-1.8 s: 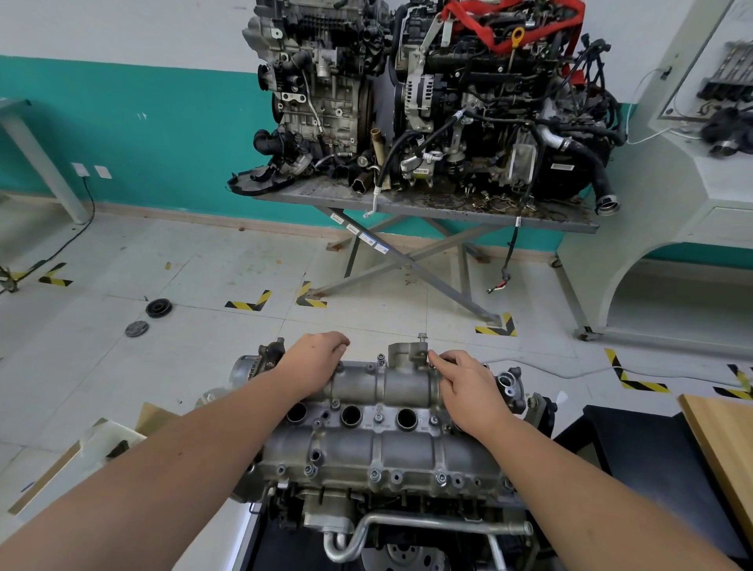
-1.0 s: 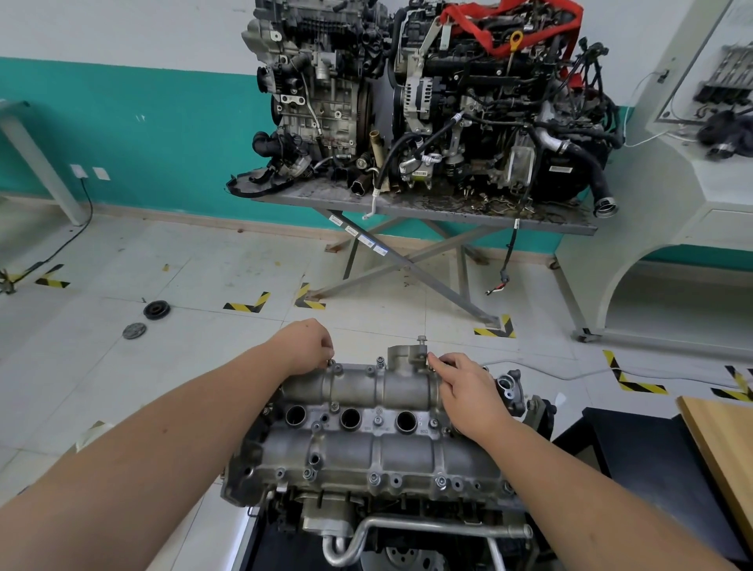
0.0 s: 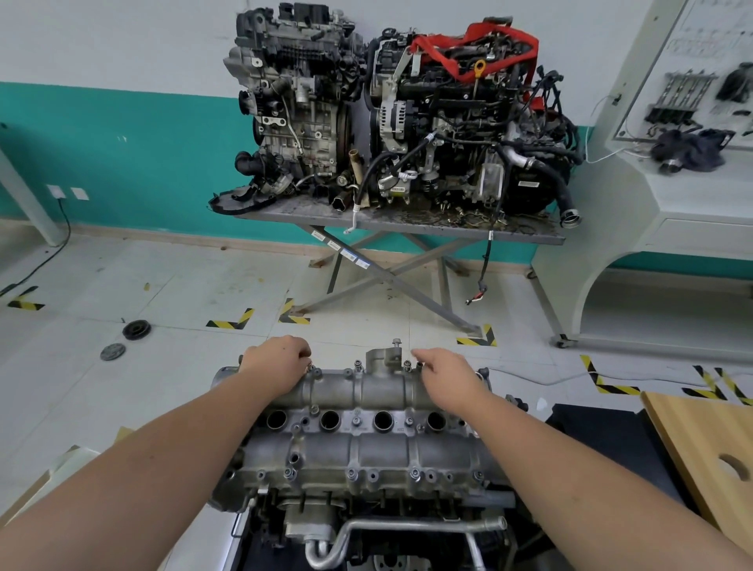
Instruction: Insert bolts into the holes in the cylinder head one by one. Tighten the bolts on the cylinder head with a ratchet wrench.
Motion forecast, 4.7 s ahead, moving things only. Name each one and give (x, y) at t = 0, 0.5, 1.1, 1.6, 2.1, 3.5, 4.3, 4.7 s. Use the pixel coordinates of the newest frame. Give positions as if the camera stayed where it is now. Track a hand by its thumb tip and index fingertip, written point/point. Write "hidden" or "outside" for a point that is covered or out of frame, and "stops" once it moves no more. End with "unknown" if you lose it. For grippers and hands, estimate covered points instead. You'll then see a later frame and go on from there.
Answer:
red-handled ratchet wrench: hidden hidden outside outside outside outside (573, 336) (464, 395)
steel socket extension bar: hidden hidden hidden outside outside outside (498, 322) (372, 315)
left hand: (302, 352)/(307, 352) (322, 365)/(317, 345) (471, 414)/(466, 403) outside outside outside (521, 389)/(516, 383) (378, 311)/(369, 353)
right hand: (431, 367)/(413, 350) (416, 378)/(404, 357) (468, 434)/(473, 429) outside outside outside (569, 384)/(563, 374) (446, 321)/(435, 335)

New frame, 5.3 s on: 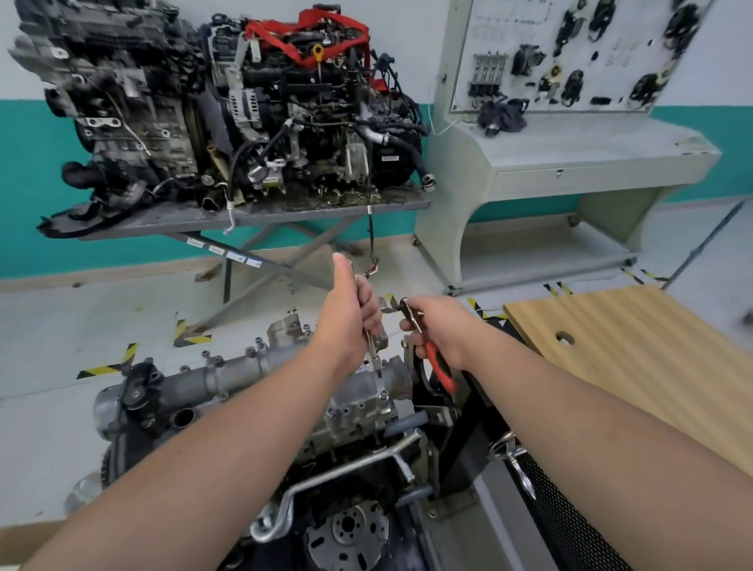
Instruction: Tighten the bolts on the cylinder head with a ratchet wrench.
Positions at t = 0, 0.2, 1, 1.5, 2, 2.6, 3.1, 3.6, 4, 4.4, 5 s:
red-handled ratchet wrench: (428, 346) (426, 346) (426, 353) (427, 344) (439, 319) (426, 295) (426, 278) (428, 290) (442, 291) (442, 294) (426, 282)
steel socket extension bar: (365, 323) (374, 345) (381, 352) (381, 350) (387, 352) (377, 354) (376, 352) (377, 351) (384, 356) (386, 354) (379, 346)
left hand: (338, 252)/(359, 301) (355, 274)/(372, 323) (368, 284)/(382, 331) (396, 299)/(385, 338) (415, 346)/(398, 350) (402, 341)/(391, 357) (398, 332)/(386, 346) (402, 310)/(392, 354) (415, 307)/(394, 356) (421, 309)/(395, 355) (398, 316)/(395, 350)
right hand: (405, 302)/(397, 313) (404, 305)/(397, 314) (402, 311)/(395, 320) (397, 301)/(389, 310) (389, 285)/(377, 291) (394, 294)/(380, 301) (382, 281)/(372, 290) (385, 292)/(376, 301) (397, 301)/(395, 315) (397, 304)/(401, 318) (388, 287)/(390, 312)

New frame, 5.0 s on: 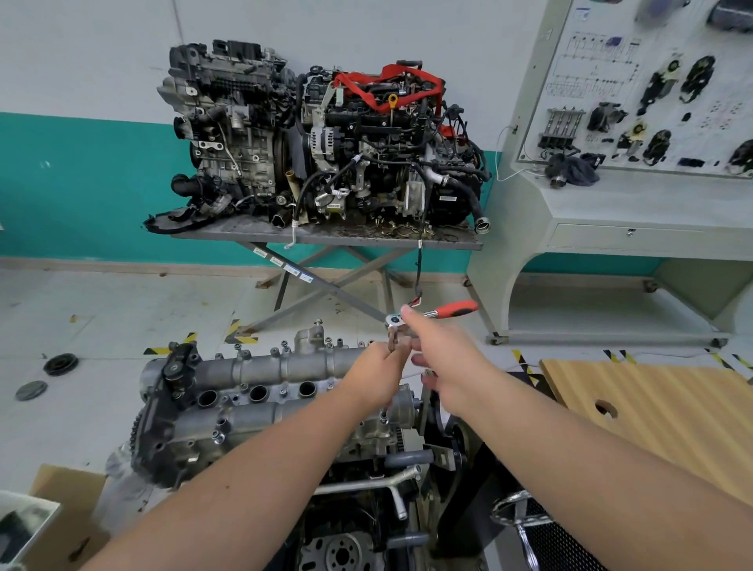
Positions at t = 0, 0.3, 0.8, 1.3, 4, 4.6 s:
red-handled ratchet wrench: (433, 313) (380, 306) (425, 310) (440, 328) (425, 356) (352, 320)
left hand: (406, 342)/(398, 374) (409, 378)/(412, 369) (412, 301)/(422, 323) (417, 366)/(419, 358) (434, 341)/(404, 346) (385, 298)/(408, 308)
right hand: (395, 311)/(395, 335) (374, 328)/(365, 332) (378, 311)/(382, 320) (405, 316)/(389, 310) (412, 387)/(401, 426) (390, 348)/(390, 366)

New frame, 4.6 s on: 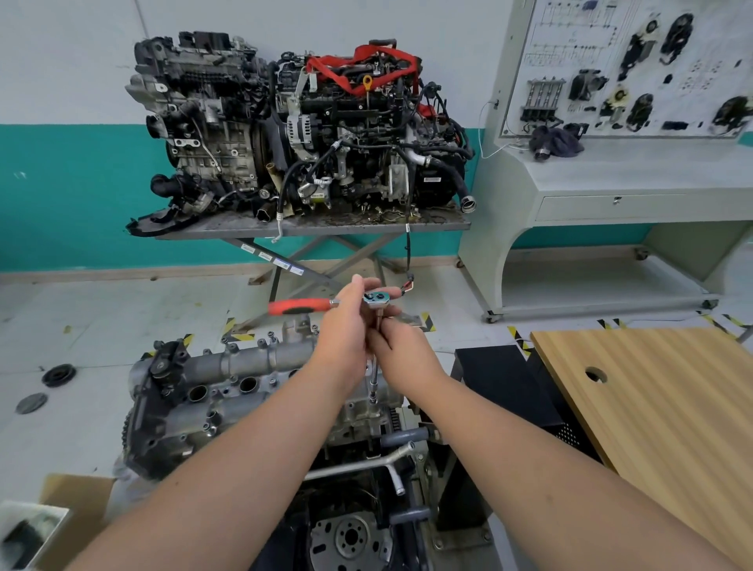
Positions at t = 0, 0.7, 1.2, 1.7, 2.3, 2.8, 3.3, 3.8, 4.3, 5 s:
red-handled ratchet wrench: (329, 304) (413, 306) (404, 338) (332, 308) (415, 301) (380, 345) (327, 293) (396, 288) (407, 342) (327, 302)
left hand: (361, 279)/(385, 287) (414, 304)/(387, 314) (422, 312)/(391, 319) (366, 280)/(397, 303) (409, 307)/(390, 316) (397, 308)/(393, 320) (363, 291)/(372, 299) (388, 292)/(374, 304) (417, 314)/(385, 326) (364, 295)/(374, 308)
right hand: (372, 329)/(373, 347) (364, 352)/(358, 361) (388, 362)/(378, 355) (373, 359)/(368, 366) (378, 347)/(364, 338) (369, 344)/(359, 339) (362, 351)/(365, 369) (350, 359)/(366, 374) (382, 330)/(376, 320) (362, 347)/(363, 354)

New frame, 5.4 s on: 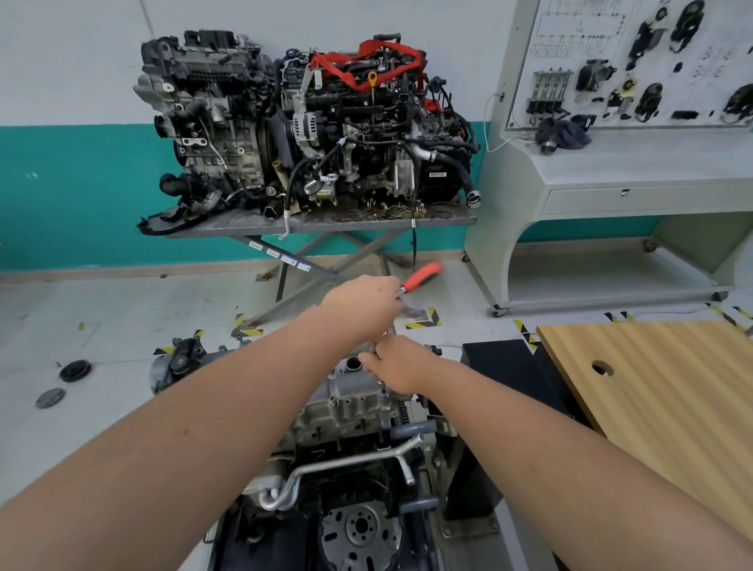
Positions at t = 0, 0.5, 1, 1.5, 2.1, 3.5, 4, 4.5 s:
red-handled ratchet wrench: (404, 288) (377, 289) (353, 290) (417, 331) (337, 303) (337, 302) (397, 288) (354, 332)

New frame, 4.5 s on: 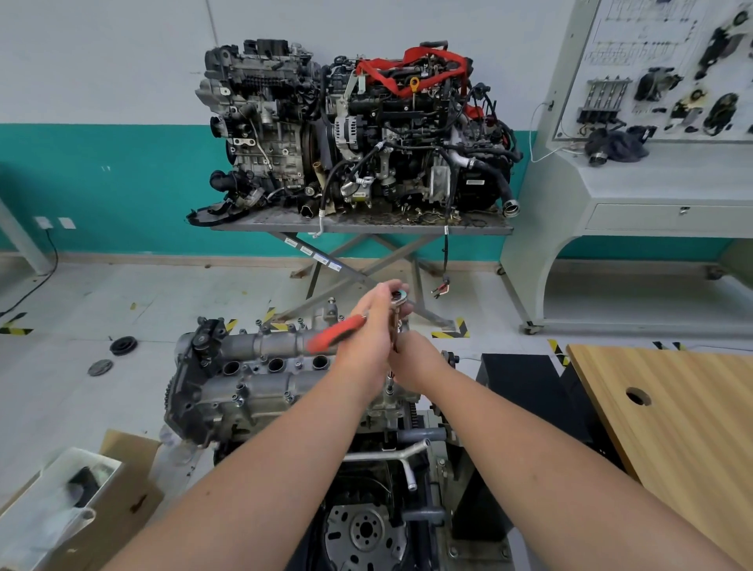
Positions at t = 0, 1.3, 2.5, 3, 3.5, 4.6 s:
red-handled ratchet wrench: (359, 321) (380, 327) (397, 344) (357, 289) (439, 308) (417, 287)
left hand: (383, 285)/(405, 285) (405, 289)/(419, 298) (415, 310)/(421, 318) (380, 296)/(389, 305) (430, 309)/(413, 311) (417, 295)/(396, 299)
right hand: (393, 352)/(390, 366) (398, 338)/(391, 340) (397, 340)/(387, 332) (375, 360)/(391, 369) (379, 366)/(393, 376) (380, 347)/(380, 360)

